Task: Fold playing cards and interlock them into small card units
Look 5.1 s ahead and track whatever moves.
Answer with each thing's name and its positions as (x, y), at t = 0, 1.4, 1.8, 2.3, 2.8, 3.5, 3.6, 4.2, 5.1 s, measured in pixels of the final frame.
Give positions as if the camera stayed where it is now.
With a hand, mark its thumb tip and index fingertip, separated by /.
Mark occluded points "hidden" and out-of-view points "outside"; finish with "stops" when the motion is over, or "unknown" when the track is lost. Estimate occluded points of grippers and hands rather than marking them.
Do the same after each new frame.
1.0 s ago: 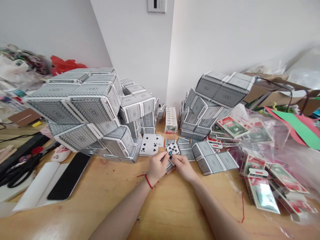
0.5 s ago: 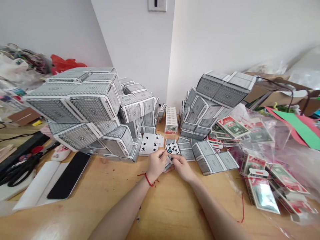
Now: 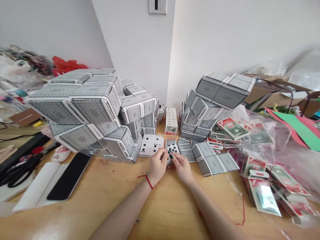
folded playing card unit: (170, 158) (171, 153) (170, 156) (171, 158) (172, 158) (177, 155) (179, 155) (175, 154) (175, 157)
left hand: (167, 153)/(169, 154) (165, 153)/(167, 144) (166, 153)/(170, 149) (166, 153)/(170, 149) (165, 155)/(171, 149) (160, 150)/(159, 143) (162, 151)/(162, 145) (173, 161)/(173, 160) (175, 165)/(177, 148)
right hand: (171, 156)/(167, 160) (174, 154)/(172, 148) (173, 156)/(169, 150) (176, 155)/(171, 152) (175, 153)/(169, 152) (181, 152)/(176, 149) (183, 151)/(178, 147) (179, 152)/(175, 146) (178, 152)/(174, 147)

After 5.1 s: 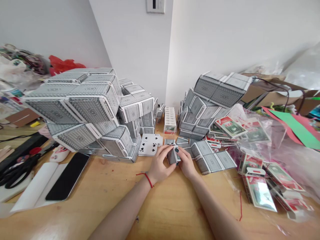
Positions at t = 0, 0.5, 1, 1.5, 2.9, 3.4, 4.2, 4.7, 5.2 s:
folded playing card unit: (174, 155) (172, 155) (171, 155) (172, 155) (175, 153) (175, 151) (172, 148) (174, 151) (172, 151)
left hand: (174, 164)/(176, 147) (171, 163)/(174, 147) (171, 163)/(174, 147) (174, 164)/(174, 148) (169, 155)/(168, 145) (170, 156)/(174, 151) (171, 158)/(168, 143) (173, 161)/(172, 146) (171, 159)/(171, 146)
right hand: (177, 150)/(173, 146) (175, 151)/(173, 146) (174, 152)/(173, 148) (174, 153)/(173, 148) (170, 159)/(177, 143) (170, 158)/(176, 144) (180, 151)/(177, 140) (179, 154)/(176, 142) (176, 152)/(174, 144)

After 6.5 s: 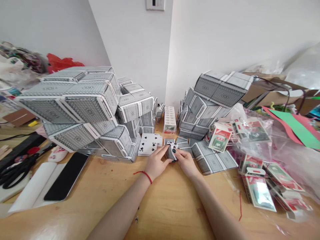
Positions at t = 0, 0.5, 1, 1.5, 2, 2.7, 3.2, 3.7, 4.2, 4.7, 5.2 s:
left hand: (171, 160)/(170, 146) (171, 161)/(170, 147) (173, 163)/(175, 149) (172, 161)/(173, 147) (172, 162)/(174, 148) (171, 162)/(173, 148) (170, 159)/(171, 146) (171, 162)/(175, 150) (168, 154)/(168, 151) (168, 153)/(167, 157) (167, 153)/(165, 161)
right hand: (175, 152)/(169, 152) (175, 152)/(170, 149) (175, 152)/(173, 154) (174, 153)/(175, 158) (173, 154)/(174, 158) (172, 155)/(174, 160) (172, 155)/(171, 156) (170, 157)/(169, 154) (171, 156)/(170, 154) (172, 155)/(171, 155) (175, 153)/(172, 153)

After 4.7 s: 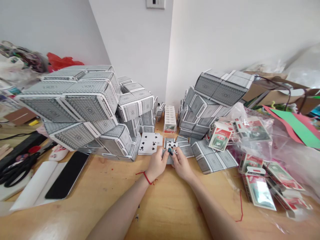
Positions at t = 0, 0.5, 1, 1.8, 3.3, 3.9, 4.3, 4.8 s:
folded playing card unit: (170, 157) (171, 157) (177, 147) (174, 159) (174, 159) (174, 159) (174, 159) hidden
spades playing card: (148, 147) (148, 147) (148, 147) (148, 146) (172, 150) (172, 152) (174, 152) (176, 153)
second spades playing card: hidden hidden hidden hidden (148, 147) (149, 147) (154, 147) (173, 157)
left hand: (168, 152)/(167, 156) (167, 153)/(165, 160) (161, 149)/(160, 141) (156, 152)/(159, 143) (156, 153)/(157, 142) (156, 153)/(157, 146) (160, 154)/(164, 145) (170, 162)/(177, 165)
right hand: (172, 154)/(171, 155) (176, 152)/(172, 152) (180, 150)/(180, 142) (181, 149)/(178, 149) (176, 148)/(175, 148) (176, 149)/(173, 149) (177, 148)/(176, 150) (178, 149)/(177, 147)

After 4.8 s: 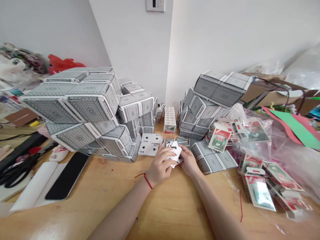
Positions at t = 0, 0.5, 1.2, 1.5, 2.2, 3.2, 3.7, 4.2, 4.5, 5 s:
left hand: (170, 163)/(177, 165) (168, 161)/(175, 155) (163, 151)/(164, 146) (164, 151)/(165, 147) (164, 151)/(164, 150) (166, 151)/(165, 146) (166, 151)/(165, 150) (166, 151)/(166, 146) (165, 151)/(164, 144) (165, 151)/(164, 148)
right hand: (178, 149)/(177, 148) (176, 151)/(173, 149) (172, 154)/(172, 151) (174, 152)/(174, 150) (175, 152)/(174, 148) stops

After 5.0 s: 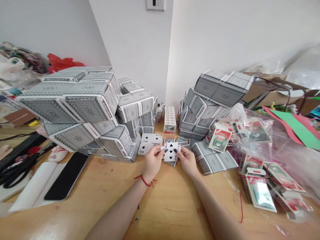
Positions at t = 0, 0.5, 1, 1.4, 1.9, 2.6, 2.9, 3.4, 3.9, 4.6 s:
left hand: (165, 151)/(164, 148) (164, 151)/(165, 147) (163, 151)/(163, 147) (164, 151)/(163, 150) (165, 153)/(165, 150) (171, 156)/(171, 150) (169, 154)/(170, 153) (167, 153)/(168, 152) (164, 152)/(164, 156) (166, 154)/(165, 158)
right hand: (176, 150)/(174, 151) (177, 150)/(173, 150) (176, 151)/(173, 149) (175, 152)/(173, 149) (177, 151)/(175, 150) (178, 151)/(178, 154) (177, 153)/(178, 157) (175, 153)/(175, 155) (170, 158)/(170, 157) (171, 157)/(171, 157)

